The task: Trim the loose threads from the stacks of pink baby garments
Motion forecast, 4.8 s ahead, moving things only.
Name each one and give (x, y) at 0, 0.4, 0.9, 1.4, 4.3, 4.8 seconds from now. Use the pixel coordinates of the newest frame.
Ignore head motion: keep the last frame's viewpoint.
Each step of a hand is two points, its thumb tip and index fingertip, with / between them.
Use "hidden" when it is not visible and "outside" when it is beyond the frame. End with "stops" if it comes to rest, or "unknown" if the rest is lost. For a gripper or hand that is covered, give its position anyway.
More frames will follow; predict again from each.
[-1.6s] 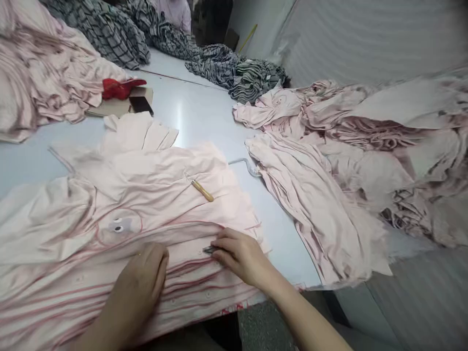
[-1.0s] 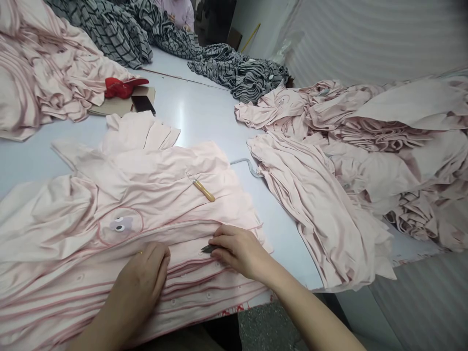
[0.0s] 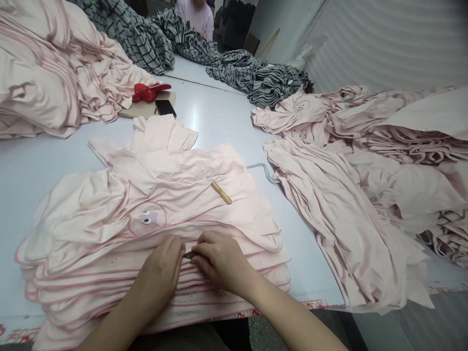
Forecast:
small dark metal thread snips: (190, 254) (182, 255) (158, 257) (123, 263) (252, 247) (204, 255)
left hand: (183, 248)/(185, 259) (104, 268)/(110, 259) (91, 270)/(104, 257) (93, 274)/(105, 269) unknown
right hand: (193, 258)/(193, 257) (186, 258)/(182, 255) (160, 261)/(158, 259) (127, 266)/(127, 263) (256, 249)/(251, 245) (209, 257)/(209, 259)

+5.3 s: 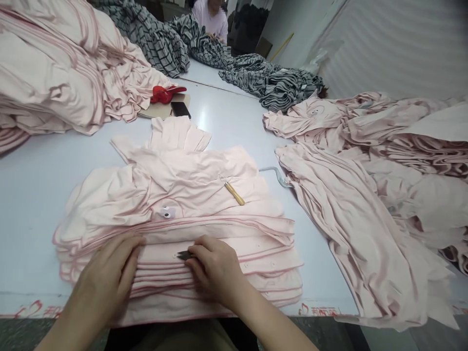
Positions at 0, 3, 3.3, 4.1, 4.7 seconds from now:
small dark metal thread snips: (185, 254) (239, 251) (225, 251) (157, 260) (187, 238)
right hand: (191, 259)/(191, 258) (246, 253)/(243, 255) (230, 254)/(228, 252) (162, 262)/(161, 257) (191, 243)/(189, 235)

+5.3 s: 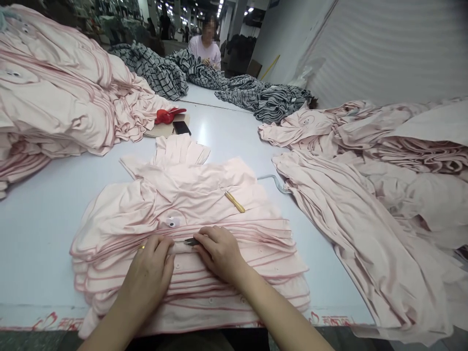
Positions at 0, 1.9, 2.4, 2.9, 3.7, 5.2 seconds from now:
small dark metal thread snips: (191, 242) (280, 244) (253, 252) (247, 248) (217, 252) (189, 256)
stack of pink baby garments: (181, 239) (188, 228) (187, 230) (183, 232) (180, 234) (178, 235)
right hand: (196, 244)/(194, 239) (282, 248)/(277, 239) (257, 253)/(251, 252) (251, 250)/(246, 249) (220, 253)/(216, 251) (192, 261)/(191, 253)

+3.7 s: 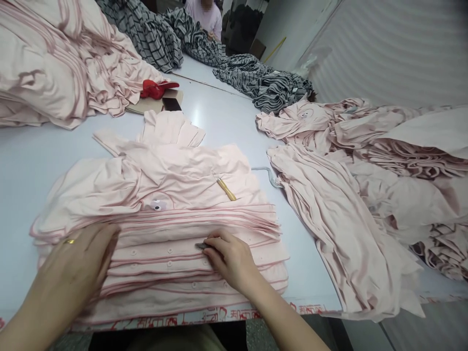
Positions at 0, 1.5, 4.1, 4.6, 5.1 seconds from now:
small dark metal thread snips: (202, 246) (171, 249) (212, 264) (213, 263) (210, 259)
left hand: (114, 243)/(120, 230) (109, 273)/(117, 240) unknown
right hand: (206, 247)/(202, 245) (174, 255)/(173, 246) (217, 266)/(218, 272) (217, 264)/(214, 266) (215, 262)/(212, 264)

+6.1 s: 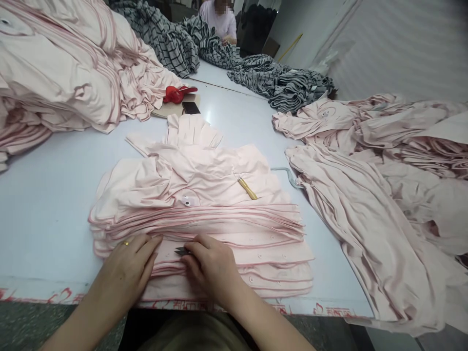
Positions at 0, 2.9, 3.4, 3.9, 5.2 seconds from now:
small dark metal thread snips: (182, 251) (263, 254) (262, 253) (261, 252) (183, 256)
right hand: (186, 256)/(186, 254) (270, 258)/(267, 258) (267, 255)/(264, 256) (266, 254)/(262, 254) (187, 261)/(186, 256)

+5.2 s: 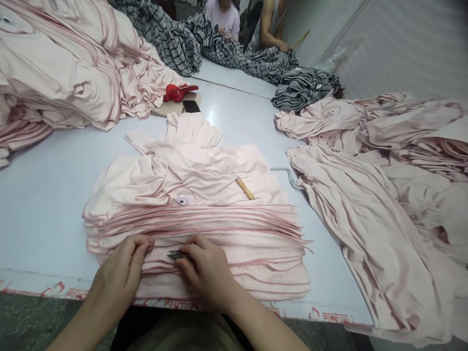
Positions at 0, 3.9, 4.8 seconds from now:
small dark metal thread snips: (175, 254) (233, 262) (231, 260)
left hand: (144, 247)/(147, 246) (163, 253)/(162, 232) (188, 264)/(197, 255)
right hand: (180, 259)/(179, 254) (237, 263)/(235, 260) (236, 261)/(232, 259)

